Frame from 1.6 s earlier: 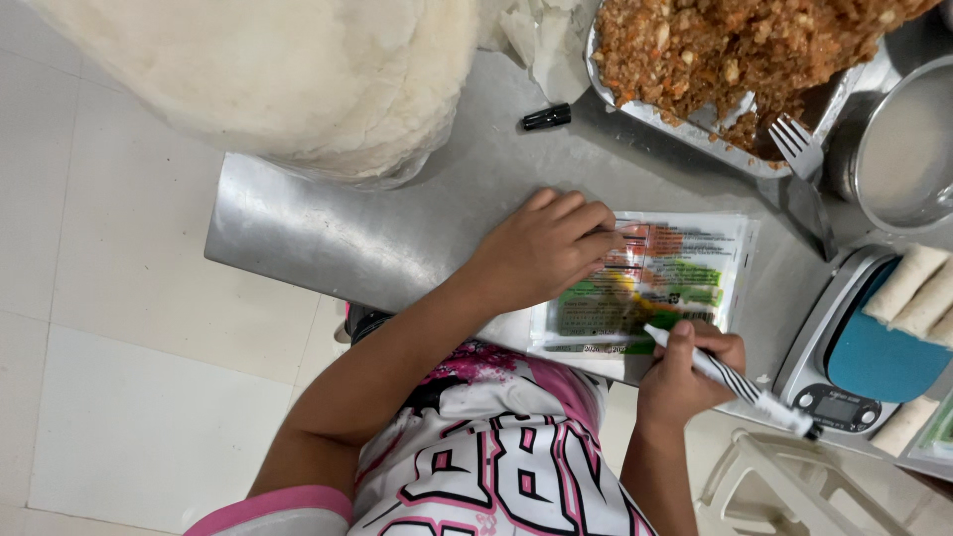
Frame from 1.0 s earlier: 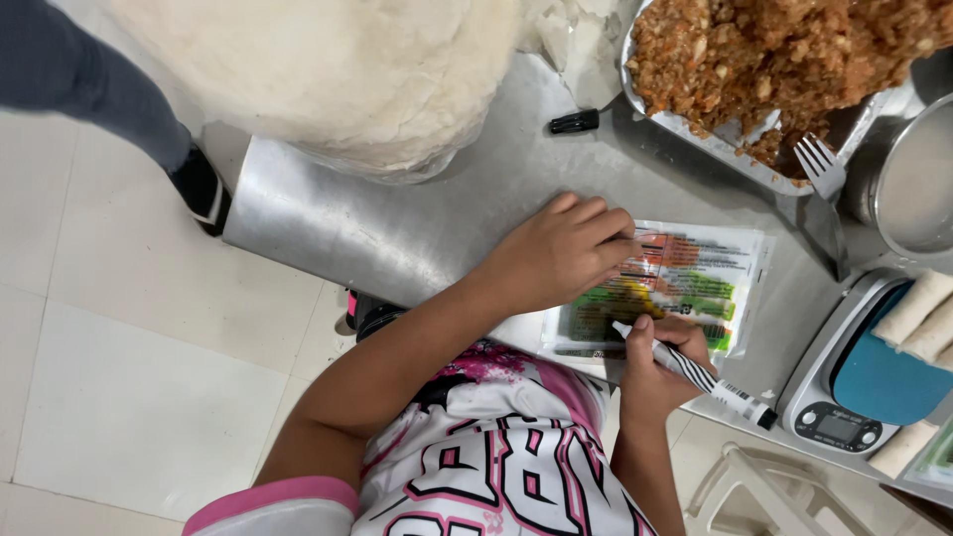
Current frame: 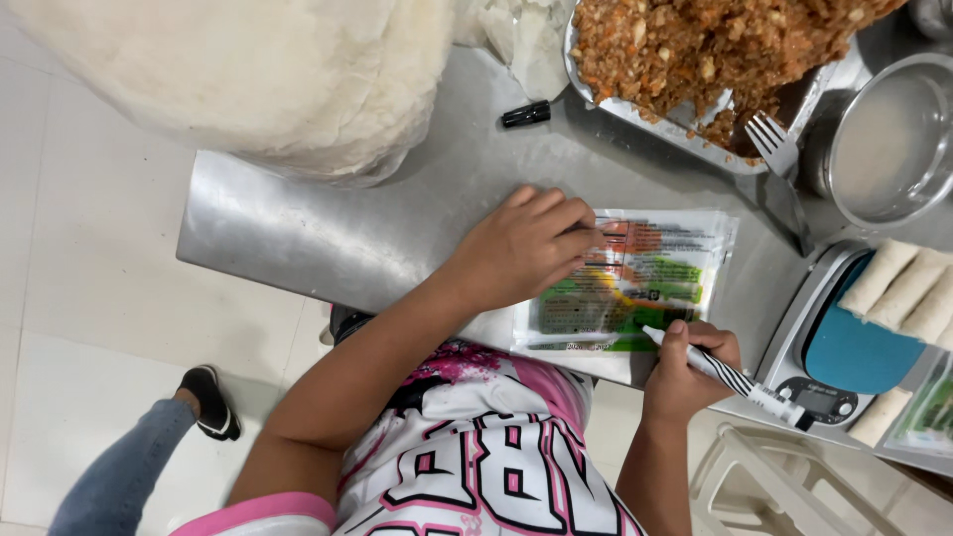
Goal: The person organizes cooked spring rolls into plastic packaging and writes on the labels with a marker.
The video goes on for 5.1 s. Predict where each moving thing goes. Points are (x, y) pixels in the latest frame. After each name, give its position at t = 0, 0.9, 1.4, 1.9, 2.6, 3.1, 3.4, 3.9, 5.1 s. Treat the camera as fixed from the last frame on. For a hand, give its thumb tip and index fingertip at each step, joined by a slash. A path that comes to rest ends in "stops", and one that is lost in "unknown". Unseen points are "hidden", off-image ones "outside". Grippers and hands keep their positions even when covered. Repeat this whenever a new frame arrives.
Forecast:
black and white striped marker: (728, 377) (767, 402) (764, 388) (751, 393) (657, 384) (692, 383) (685, 374) (662, 367) (718, 375)
printed plastic pouch: (622, 283) (598, 322) outside hidden hidden hidden hidden hidden hidden
left hand: (587, 270)/(588, 254) (564, 290)/(642, 305) outside outside (568, 295)/(581, 266) stops
right hand: (684, 328)/(692, 356) (741, 353)/(735, 376) (731, 340)/(724, 361) (718, 346)/(714, 365) (604, 335)/(614, 359) (647, 330)/(652, 357) (644, 323)/(649, 350) (618, 318)/(622, 344) (679, 329)/(688, 357)

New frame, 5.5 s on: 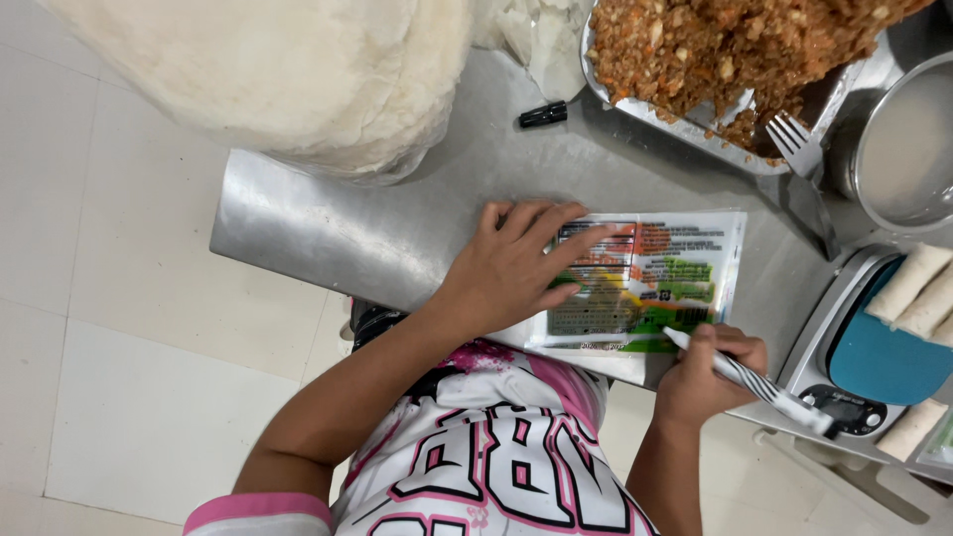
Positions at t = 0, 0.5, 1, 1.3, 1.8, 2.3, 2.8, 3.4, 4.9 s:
black and white striped marker: (750, 380) (772, 392) (792, 398) (790, 393) (778, 394) (692, 381) (680, 377) (709, 369) (753, 369)
printed plastic pouch: (637, 283) (637, 282) (675, 120) hidden hidden hidden hidden hidden hidden
left hand: (578, 289)/(603, 237) (611, 235)/(603, 236) (736, 150)/(726, 164) (725, 111)/(732, 95) (614, 89)/(637, 87) (568, 308)/(584, 269) (564, 303)/(583, 261) (567, 309)/(592, 273) (563, 321)/(592, 273)
right hand: (711, 331)/(723, 362) (738, 342)/(738, 367) (756, 357)/(762, 372) (750, 352)/(753, 371) (742, 348)/(737, 370) (634, 336)/(646, 357) (623, 333)/(637, 358) (665, 318)/(671, 347) (709, 323)/(716, 353)

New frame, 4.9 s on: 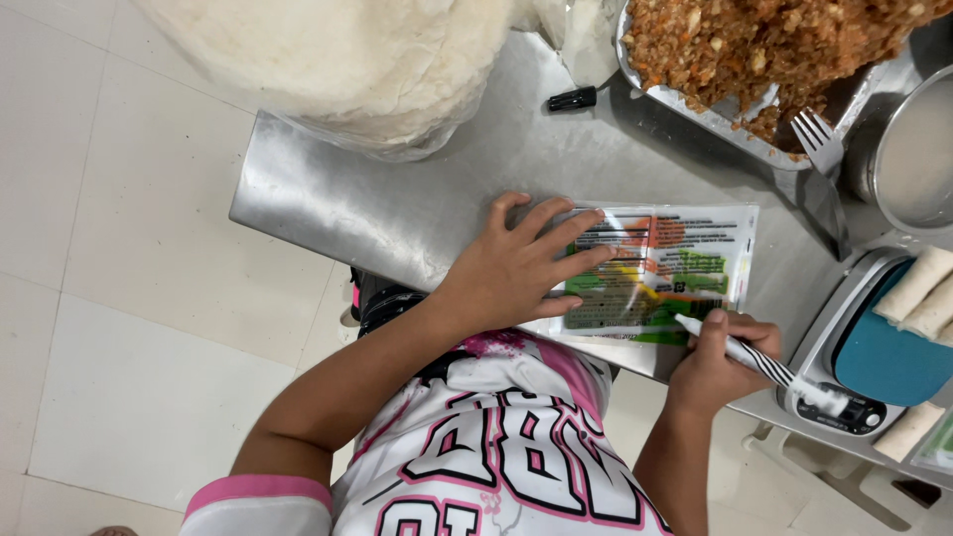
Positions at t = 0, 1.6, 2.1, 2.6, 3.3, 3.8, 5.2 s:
black and white striped marker: (761, 363) (788, 393) (801, 388) (783, 386) (686, 359) (685, 358) (688, 337)
left hand: (578, 307)/(611, 260) (648, 232)/(647, 232) unknown
right hand: (719, 317)/(724, 347) (762, 349)/(758, 370) (766, 348)/(760, 369) (756, 337)/(754, 360) (638, 313)/(648, 338) (634, 309)/(645, 334) (642, 290)/(648, 319)

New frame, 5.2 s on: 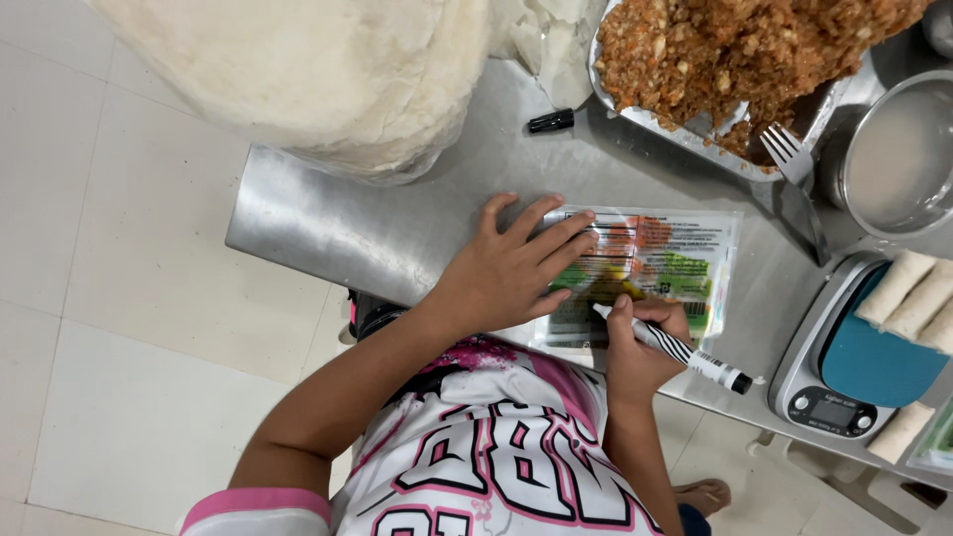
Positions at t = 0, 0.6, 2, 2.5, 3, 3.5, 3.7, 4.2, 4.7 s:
black and white striped marker: (673, 345) (747, 366) (762, 388) (767, 378) (762, 394) (672, 377) (668, 376) (705, 384) (702, 366)
left hand: (568, 298)/(597, 243) (566, 298)/(592, 245) (612, 256)/(622, 227) unknown
right hand: (627, 301)/(634, 329) (704, 321)/(711, 348) (731, 339)/(727, 364) (732, 335)/(731, 358) (729, 344)/(726, 364) (625, 332)/(633, 354) (621, 332)/(630, 356) (658, 329)/(663, 356) (657, 318)/(664, 345)

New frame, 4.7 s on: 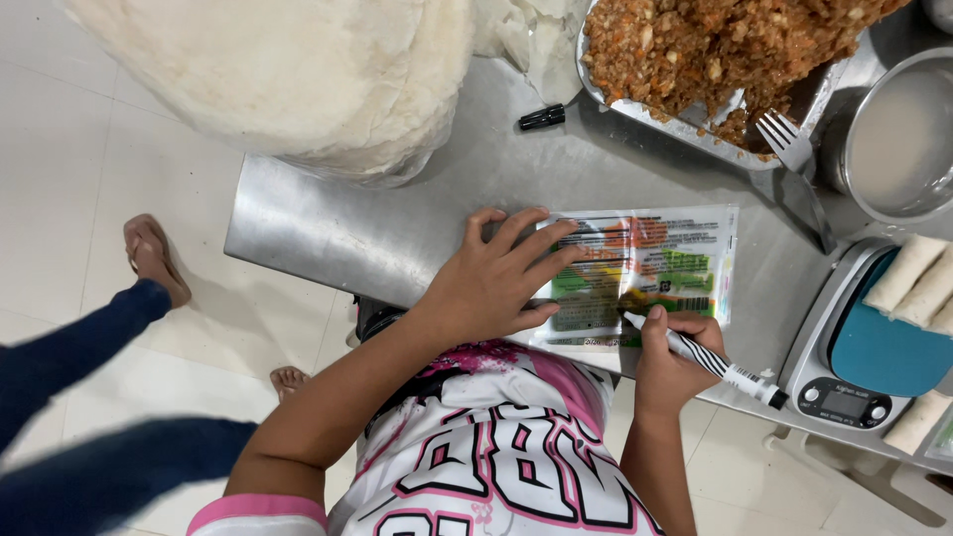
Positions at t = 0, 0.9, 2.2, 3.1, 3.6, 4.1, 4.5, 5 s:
black and white striped marker: (706, 357) (673, 349) (737, 364) (772, 385) (778, 374) (778, 385) (684, 379) (668, 372)
left hand: (555, 314)/(584, 257) (553, 313)/(581, 258) (552, 313)/(580, 258) (591, 249)/(603, 229) unknown
right hand: (660, 310)/(667, 337) (624, 307)/(635, 330) (695, 317)/(706, 345) (745, 337)/(747, 363) (743, 331)/(741, 350) (747, 337)/(741, 356) (631, 335)/(644, 357) (611, 327)/(623, 351)

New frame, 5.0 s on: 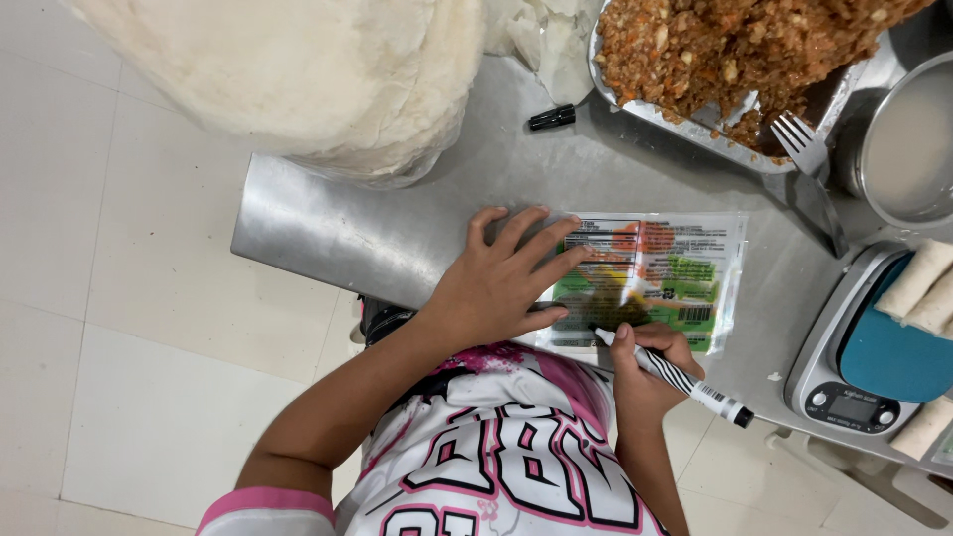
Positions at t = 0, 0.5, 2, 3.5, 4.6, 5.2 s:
black and white striped marker: (675, 375) (709, 367) (741, 376) (768, 402) (754, 400) (677, 380)
left hand: (565, 316)/(590, 258) (565, 317)/(589, 259) (562, 319)/(584, 260) (623, 209)/(627, 208) (592, 62)/outside (570, 321)/(592, 272)
right hand: (618, 329)/(630, 354) (668, 322)/(672, 348) (698, 328)/(702, 353) (743, 353)/(740, 375) (725, 347)/(731, 370) (629, 334)/(640, 358)

